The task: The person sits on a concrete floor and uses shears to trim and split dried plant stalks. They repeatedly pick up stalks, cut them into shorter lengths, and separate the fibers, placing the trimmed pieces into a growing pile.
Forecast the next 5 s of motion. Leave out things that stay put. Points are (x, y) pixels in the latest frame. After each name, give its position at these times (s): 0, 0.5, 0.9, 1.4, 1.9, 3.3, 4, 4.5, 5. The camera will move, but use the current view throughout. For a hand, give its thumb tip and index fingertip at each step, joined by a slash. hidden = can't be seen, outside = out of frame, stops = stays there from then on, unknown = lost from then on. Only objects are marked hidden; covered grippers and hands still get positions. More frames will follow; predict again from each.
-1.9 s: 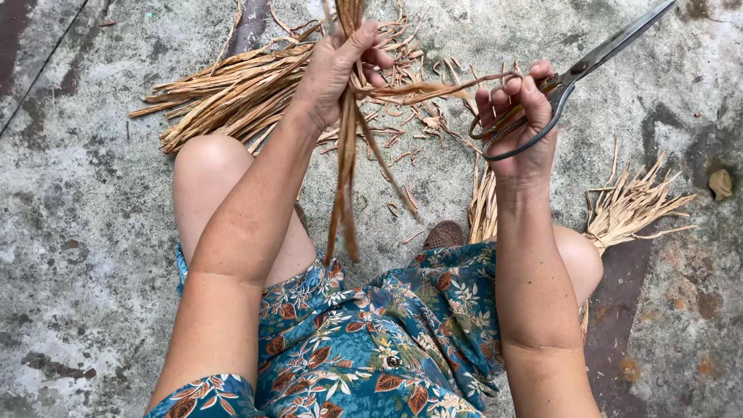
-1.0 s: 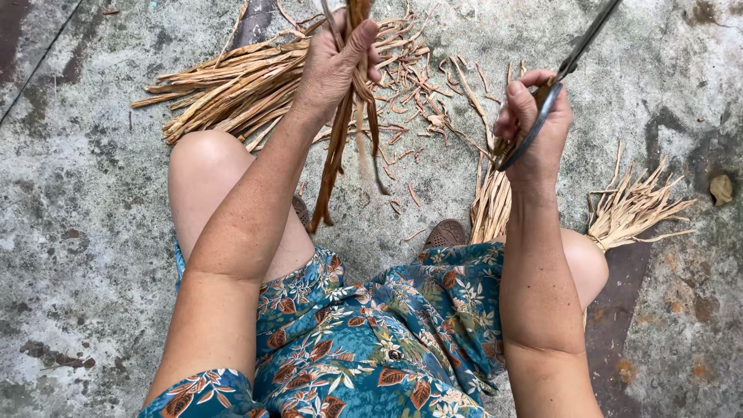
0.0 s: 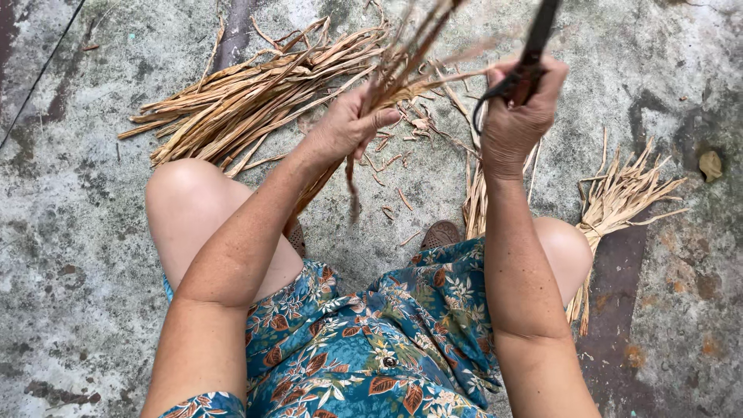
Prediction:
large metal shears with loop handles: (528, 60) (466, 93) (519, 81) (433, 114) (562, 95) (447, 128) (476, 115) (447, 131) (481, 114)
small bunch of bent brown dried stalks: (374, 107) (413, 126) (439, 133) (388, 133) (347, 129) (333, 137) (310, 131) (325, 140) (320, 139)
left hand: (391, 110)/(390, 98) (415, 143)/(412, 156) (415, 173)/(408, 178) (400, 144)/(410, 136) (361, 127)/(366, 140) (345, 143)/(350, 150) (320, 131)/(329, 137) (332, 147)/(337, 158) (329, 143)/(337, 148)
right hand: (495, 62)/(518, 65) (435, 103)/(443, 94) (471, 99)/(493, 77) (401, 132)/(415, 106) (535, 89)/(537, 71) (415, 156)/(431, 120) (444, 136)/(457, 103) (418, 153)/(431, 122) (446, 133)/(463, 105)

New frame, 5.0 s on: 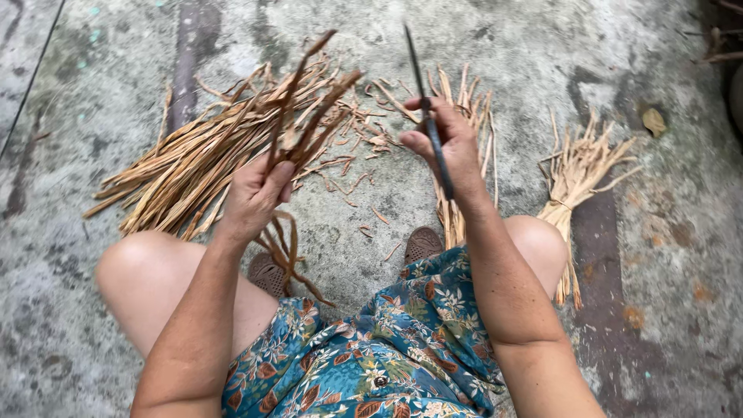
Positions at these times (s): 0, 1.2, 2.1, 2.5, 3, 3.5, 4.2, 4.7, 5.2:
large metal shears with loop handles: (427, 111) (409, 119) (434, 105) (605, 105) (680, 155) (655, 128) (563, 92) (526, 67) (560, 69)
small bunch of bent brown dried stalks: (282, 166) (271, 150) (396, 138) (403, 133) (444, 156) (455, 158) stops
bunch of long tan dried stalks: hidden hidden hidden hidden hidden hidden (222, 141) (237, 153) (260, 144)
left hand: (290, 167)/(299, 171) (290, 154)/(299, 147) (402, 204)/(399, 181) (417, 150)/(415, 153) (466, 161)/(449, 156) (445, 223)/(442, 217) (221, 157)/(198, 131) (224, 183)/(219, 167) (271, 153)/(262, 152)
right hand: (399, 135)/(409, 106) (377, 149)/(389, 118) (397, 121)/(408, 114) (585, 101)/(586, 77) (672, 152)/(658, 147) (642, 129)/(630, 122) (577, 86)/(566, 102) (535, 60)/(522, 61) (552, 68)/(540, 72)

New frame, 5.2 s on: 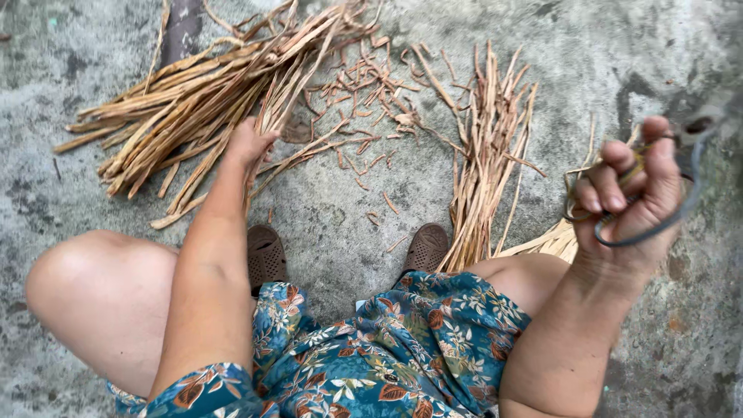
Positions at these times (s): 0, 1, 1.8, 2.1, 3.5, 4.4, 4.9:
large metal shears with loop handles: (680, 149) (617, 165) (469, 148) (459, 150) (432, 154) (498, 155) (533, 158)
bunch of long tan dried stalks: (274, 116) (356, 165) (368, 182) (417, 185) (412, 143) (347, 141) (308, 106)
left hand: (286, 130)/(275, 125) (376, 175)/(382, 147) (390, 182)/(402, 172) (422, 221)/(426, 212) (406, 207)/(421, 168) (377, 160)/(367, 157) (292, 59)/(304, 68)
right hand: (671, 145)/(652, 141) (586, 157)/(586, 157) (444, 166)/(448, 147) (423, 166)/(434, 140) (392, 189)/(419, 148) (463, 165)/(476, 145) (505, 157)/(509, 139)

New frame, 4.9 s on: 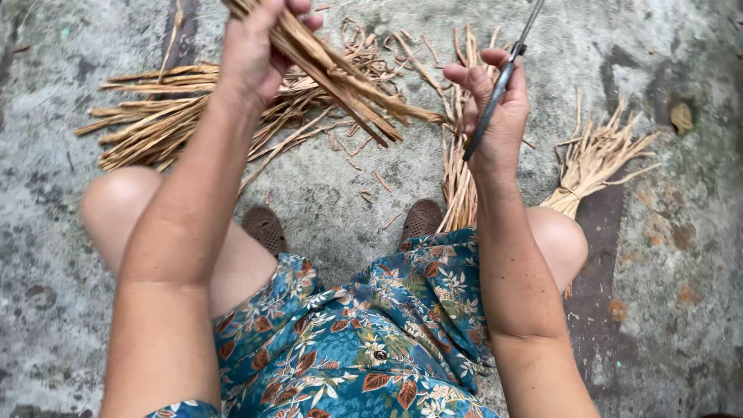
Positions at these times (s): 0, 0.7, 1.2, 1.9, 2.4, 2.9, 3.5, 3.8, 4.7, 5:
large metal shears with loop handles: (509, 67) (373, 98) (348, 167) (397, 96) (398, 94) (390, 101) (387, 101) (388, 105) (368, 110) (411, 84)
bunch of long tan dried stalks: (296, 41) (297, 46) (251, 65) (254, 69) (278, 81) (280, 82) (282, 85) (285, 86) (308, 85) (309, 86)
left hand: outside/(289, 0) (306, 24)/(319, 23) outside (267, 22)/(291, 33) (311, 59)/(320, 41) (317, 63)/(322, 49) (314, 55)/(320, 64) (321, 62)/(323, 72) (343, 80)/(339, 83) (346, 84)/(345, 81)
right hand: (480, 67)/(486, 56) (341, 150)/(378, 65) (330, 195)/(339, 171) (378, 136)/(391, 85) (379, 133)/(393, 85) (375, 139)/(393, 90) (374, 144)/(393, 100) (373, 144)/(390, 102) (353, 145)/(369, 102) (383, 121)/(409, 81)

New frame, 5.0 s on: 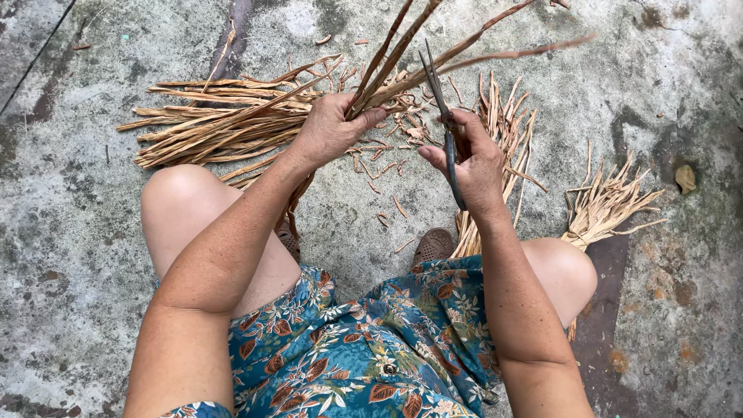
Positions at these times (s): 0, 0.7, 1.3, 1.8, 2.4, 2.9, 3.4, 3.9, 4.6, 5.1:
large metal shears with loop handles: (446, 121) (458, 123) (478, 114) (504, 119) (496, 109) (384, 156) (530, 133) outside (720, 206) (632, 205)
bunch of long tan dried stalks: (351, 113) (352, 120) (341, 117) (311, 104) (312, 104) (351, 100) (466, 156) (498, 171) stops
left hand: (385, 115)/(383, 112) (384, 128)/(385, 121) (375, 124)/(371, 125) (347, 95)/(352, 103) (347, 101)/(347, 108) (384, 89)/(388, 105) (460, 209)/(459, 180) (519, 161)/(515, 158) (459, 204)/(459, 198) (324, 156)/(315, 126)
right hand: (417, 150)/(443, 118) (429, 147)/(451, 125) (445, 138)/(466, 118) (472, 124)/(488, 109) (464, 120)/(473, 111) (349, 185)/(372, 152) (494, 127)/(508, 115) outside (738, 212)/(710, 196) (675, 186)/(651, 175)

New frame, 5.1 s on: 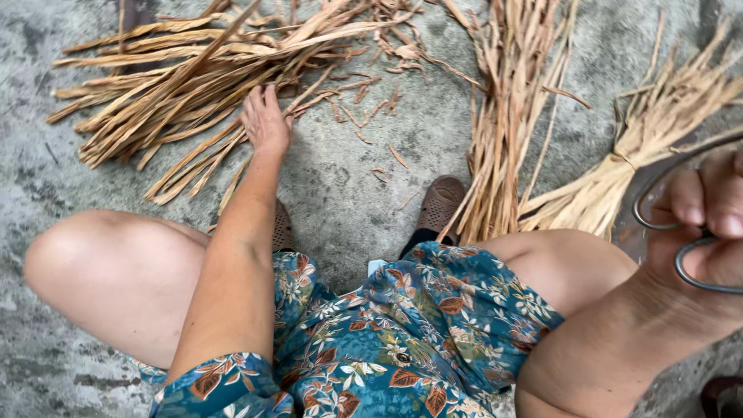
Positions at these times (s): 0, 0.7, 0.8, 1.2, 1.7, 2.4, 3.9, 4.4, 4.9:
large metal shears with loop handles: (702, 209) (712, 110) (720, 111) outside (737, 102) outside (468, 114) (361, 148) (319, 203)
handful of thin tan dried stalks: (258, 125) (263, 129) (280, 118) (240, 68) (220, 69) (259, 88) hidden (218, 73) (213, 95)
left hand: (292, 117)/(270, 80) (262, 134)/(252, 117) (277, 134)/(270, 123) (260, 59)/(264, 38) (237, 62)/(237, 39) (285, 89)/(284, 84) unknown
right hand: outside outside/(715, 106) outside/(722, 96) outside/(718, 96) outside/(683, 83) outside/(686, 88) (442, 113)/(440, 98) (332, 183)/(354, 123) (306, 227)/(316, 221)

